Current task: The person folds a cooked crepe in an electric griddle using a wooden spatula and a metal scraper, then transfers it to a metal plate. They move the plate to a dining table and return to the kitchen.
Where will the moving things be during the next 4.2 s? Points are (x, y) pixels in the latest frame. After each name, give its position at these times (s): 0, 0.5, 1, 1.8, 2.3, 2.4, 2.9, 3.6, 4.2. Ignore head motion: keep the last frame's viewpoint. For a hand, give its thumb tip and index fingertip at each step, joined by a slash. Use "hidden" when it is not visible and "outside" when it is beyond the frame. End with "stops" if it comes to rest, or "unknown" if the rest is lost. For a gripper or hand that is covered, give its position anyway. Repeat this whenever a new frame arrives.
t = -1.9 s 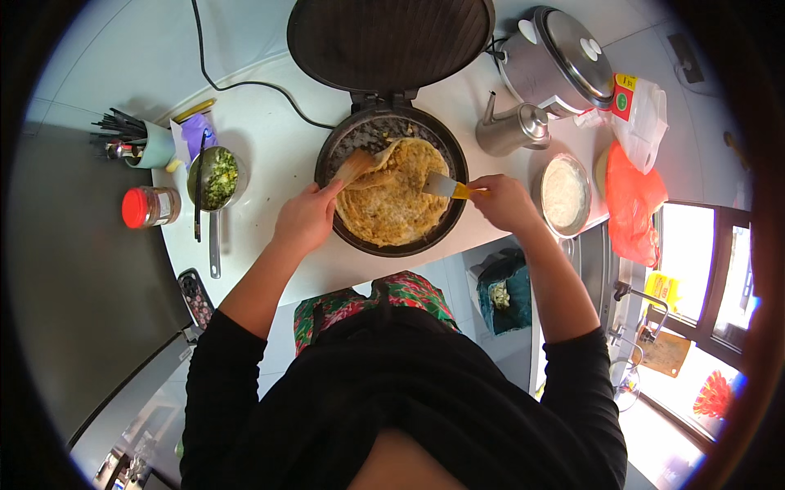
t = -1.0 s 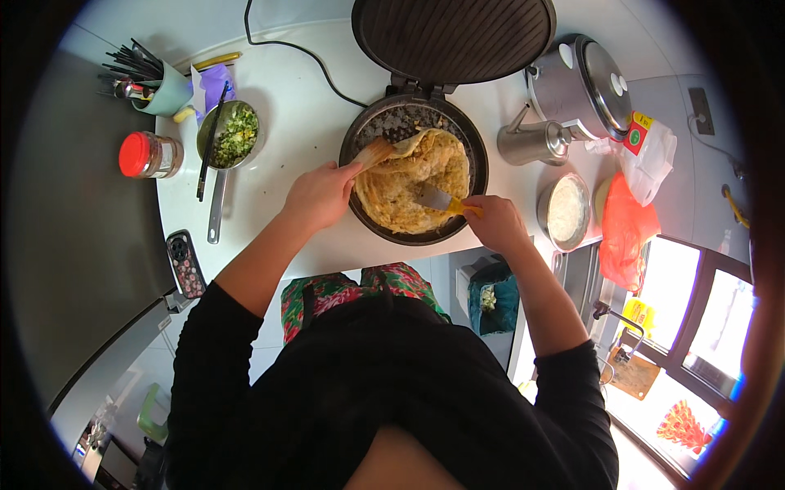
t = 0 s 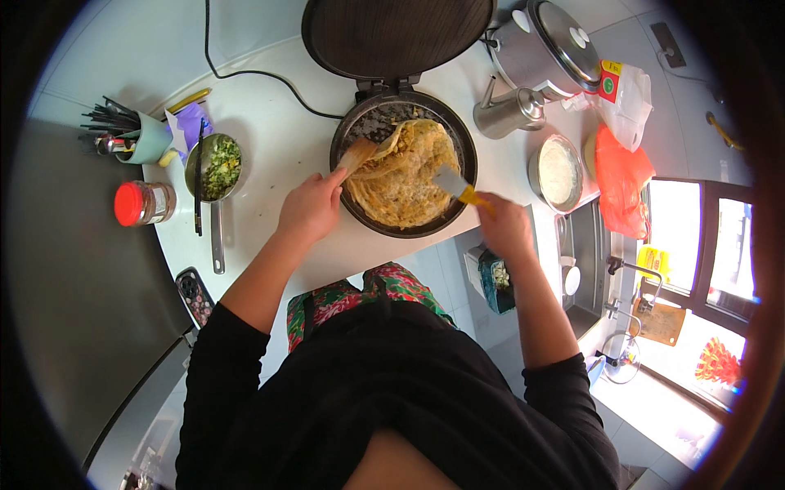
golden crepe: (404, 175) (412, 174) (407, 168) (410, 153) (405, 155) (408, 156) (405, 156) (421, 158) (417, 159)
wooden spatula: (350, 163) (378, 160) (419, 194) (367, 163) (340, 183) (357, 183) (409, 207) (368, 183) (382, 180)
metal scraper with yellow handle: (464, 191) (473, 210) (461, 199) (490, 142) (468, 221) (456, 222) (445, 217) (467, 156) (424, 133)
left hand: (336, 191)/(341, 170) (354, 186)/(365, 167) (403, 220)/(407, 201) (360, 210)/(359, 176) (329, 220)/(330, 193) (339, 229)/(344, 199) (393, 244)/(398, 217) (343, 217)/(354, 190) (361, 212)/(369, 189)
right hand: (481, 208)/(480, 196) (492, 217)/(487, 212) (476, 206)/(470, 199) (507, 146)/(503, 139) (487, 228)/(485, 222) (474, 233)/(471, 226) (460, 230)/(455, 221) (486, 165)/(482, 154) (446, 136)/(447, 138)

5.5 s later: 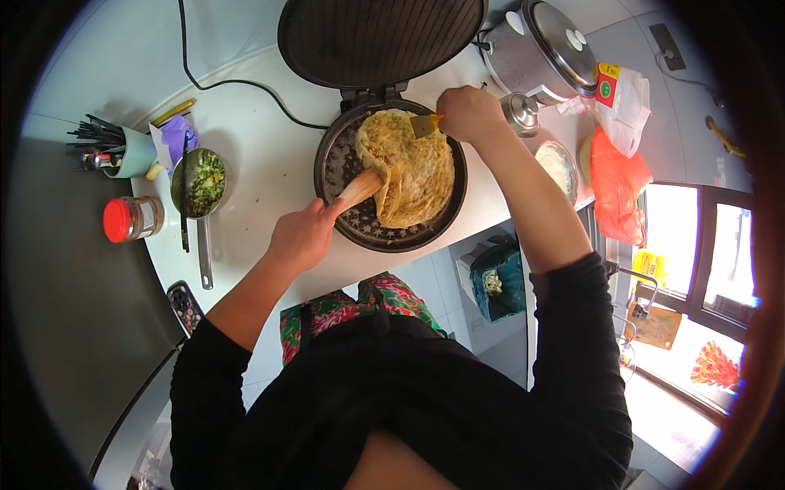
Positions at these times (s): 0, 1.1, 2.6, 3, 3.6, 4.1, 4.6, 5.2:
wooden spatula: (355, 194) (353, 190) (400, 160) (398, 159) (372, 150) (388, 151) (390, 171) (338, 195)
metal scraper with yellow handle: (433, 124) (428, 143) (472, 176) (458, 168) (420, 185) (438, 201) stops
left hand: (327, 226)/(340, 201) (326, 220)/(339, 199) (381, 179)/(386, 162) (379, 181)/(384, 164) (344, 169)/(356, 151) (361, 176)/(374, 155) (361, 197)/(375, 177) (307, 229)/(320, 204)
right hand: (451, 120)/(450, 114) (446, 137)/(445, 132) (485, 198)/(482, 191) (469, 184)/(469, 176) (429, 228)/(425, 199) (448, 241)/(446, 214) stops

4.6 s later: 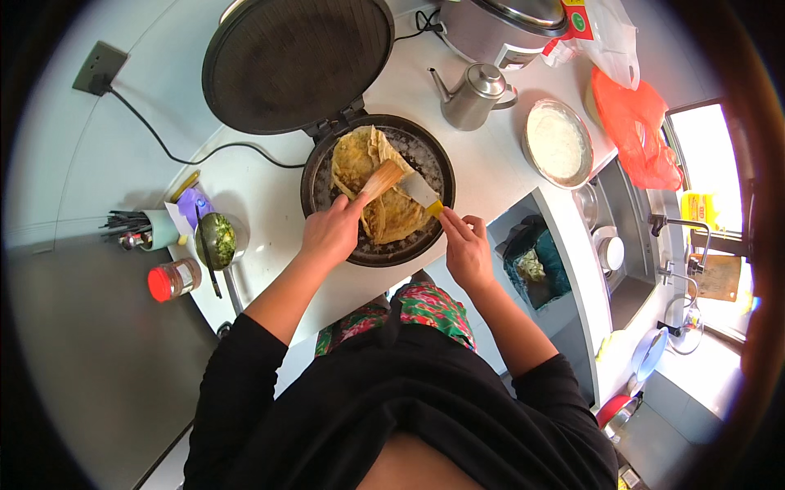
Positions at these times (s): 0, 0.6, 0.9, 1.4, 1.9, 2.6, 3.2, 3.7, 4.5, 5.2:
wooden spatula: (374, 187) (328, 224) (344, 217) stops
metal scraper with yellow handle: (432, 203) (430, 206) (432, 206) (431, 205) (365, 141) (360, 140) (374, 157) (371, 172) (409, 199) (450, 172)
left hand: (353, 219)/(362, 197) (309, 261)/(315, 236) (324, 253)/(331, 228) (327, 254)/(336, 226) (333, 256)/(338, 228) (334, 256)/(340, 227) (333, 257)/(340, 227) stops
right hand: (454, 240)/(442, 215) (456, 237)/(442, 217) (458, 237)/(442, 215) (459, 237)/(444, 214) (377, 132)/(378, 126) (366, 126)/(370, 119) (379, 146)/(386, 133) (380, 162)/(385, 150) (416, 199)/(425, 187) (475, 183)/(477, 171)

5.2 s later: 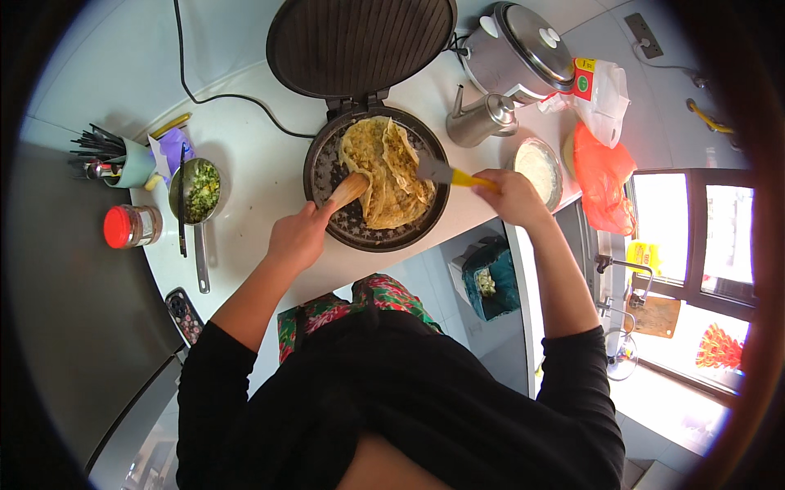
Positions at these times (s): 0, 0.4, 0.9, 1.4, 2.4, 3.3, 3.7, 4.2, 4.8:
golden crepe: (386, 173) (386, 172) (385, 171) (376, 162) (370, 164) (378, 172) (380, 177) (380, 176) (387, 161)
wooden spatula: (343, 195) (341, 198) (350, 200) (373, 195) (373, 192) (351, 203) (338, 181) (331, 178) (366, 165)
metal scraper with yellow handle: (453, 176) (442, 173) (416, 165) hidden hidden (381, 193) (374, 197) (409, 222) (413, 207)
left hand: (315, 229)/(329, 203) (313, 228)/(325, 206) (325, 232)/(336, 209) (361, 237)/(363, 208) (364, 225)/(364, 205) (334, 235)/(339, 214) (308, 217)/(326, 189) (301, 212)/(316, 185) (340, 199)/(349, 175)
right hand: (475, 190)/(476, 182) (460, 176)/(461, 181) (405, 168)/(437, 167) (407, 155)/(417, 150) (408, 185)/(414, 177) (367, 232)/(388, 202) (363, 230)/(381, 198) (416, 239)/(409, 224) (423, 230)/(418, 211)

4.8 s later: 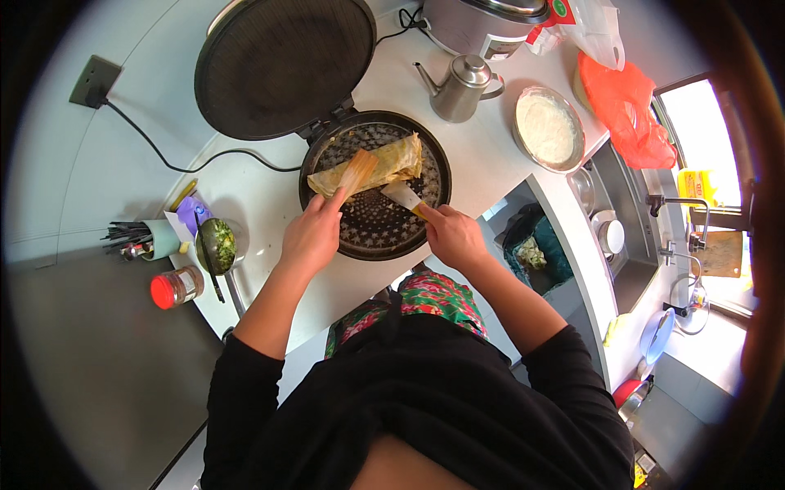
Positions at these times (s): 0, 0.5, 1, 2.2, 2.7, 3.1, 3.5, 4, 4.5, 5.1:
wooden spatula: (352, 179) (360, 189) (360, 193) (323, 216) (324, 216) (331, 214) (333, 213) (318, 222) (264, 286) (256, 266)
metal scraper with yellow handle: (415, 205) (413, 196) (426, 181) (406, 174) (387, 185) (403, 180) (414, 177) outside (263, 25) (401, 239)
electric griddle lid: (286, 64) (286, 64) (286, 64) (286, 64) (286, 64) (286, 64) (286, 64) (286, 64) (320, 86) (378, 175)
left hand: (336, 220)/(339, 194) (343, 229)/(347, 203) (340, 241)/(348, 208) (322, 256)/(320, 229) (322, 256)/(322, 229) (331, 255)/(330, 226) (330, 259)/(332, 227) (329, 263)/(323, 234) (299, 314)/(284, 294) (284, 286)/(284, 268)
right hand: (432, 225)/(422, 207) (425, 219)/(416, 198) (447, 201)/(434, 186) (436, 192)/(418, 177) (421, 197)/(401, 184) (436, 196)/(415, 181) (446, 191)/(428, 178) (336, 11)/outside (314, 25)/(318, 16) (416, 238)/(412, 220)

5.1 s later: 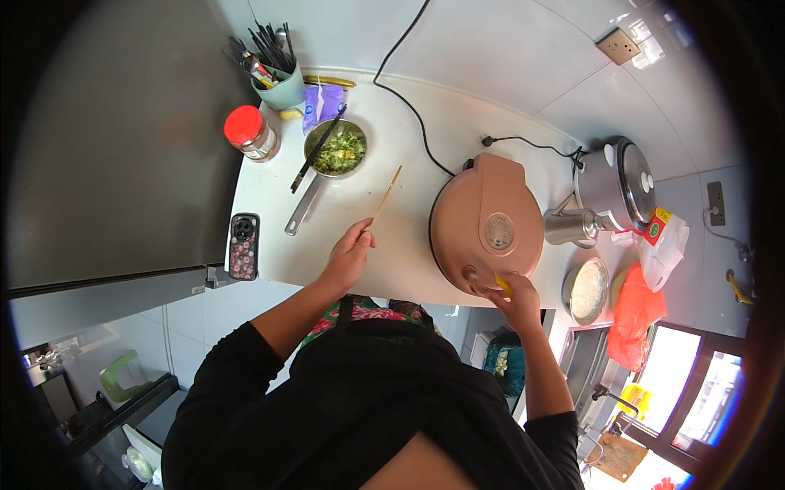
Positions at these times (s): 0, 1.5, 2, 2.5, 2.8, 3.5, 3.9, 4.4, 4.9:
wooden spatula: (384, 201) (356, 154) (349, 167) (361, 163) (361, 163) hidden hidden hidden hidden
metal scraper with yellow handle: (497, 282) (389, 149) (367, 151) (353, 162) (353, 162) hidden hidden hidden hidden
left hand: (367, 234)/(374, 220) (347, 172)/(355, 173) (341, 183)/(349, 182) (326, 206)/(333, 210) (334, 233)/(339, 236) (487, 397)/(486, 393) (501, 446)/(498, 442) (477, 482)/(478, 477) (471, 479)/(473, 473)
right hand: (490, 288)/(496, 275) (381, 165)/(379, 168) (360, 175)/(372, 164) (345, 184)/(364, 178) (372, 258)/(372, 256) (450, 473)/(454, 471) outside outside (358, 480)/(363, 474)

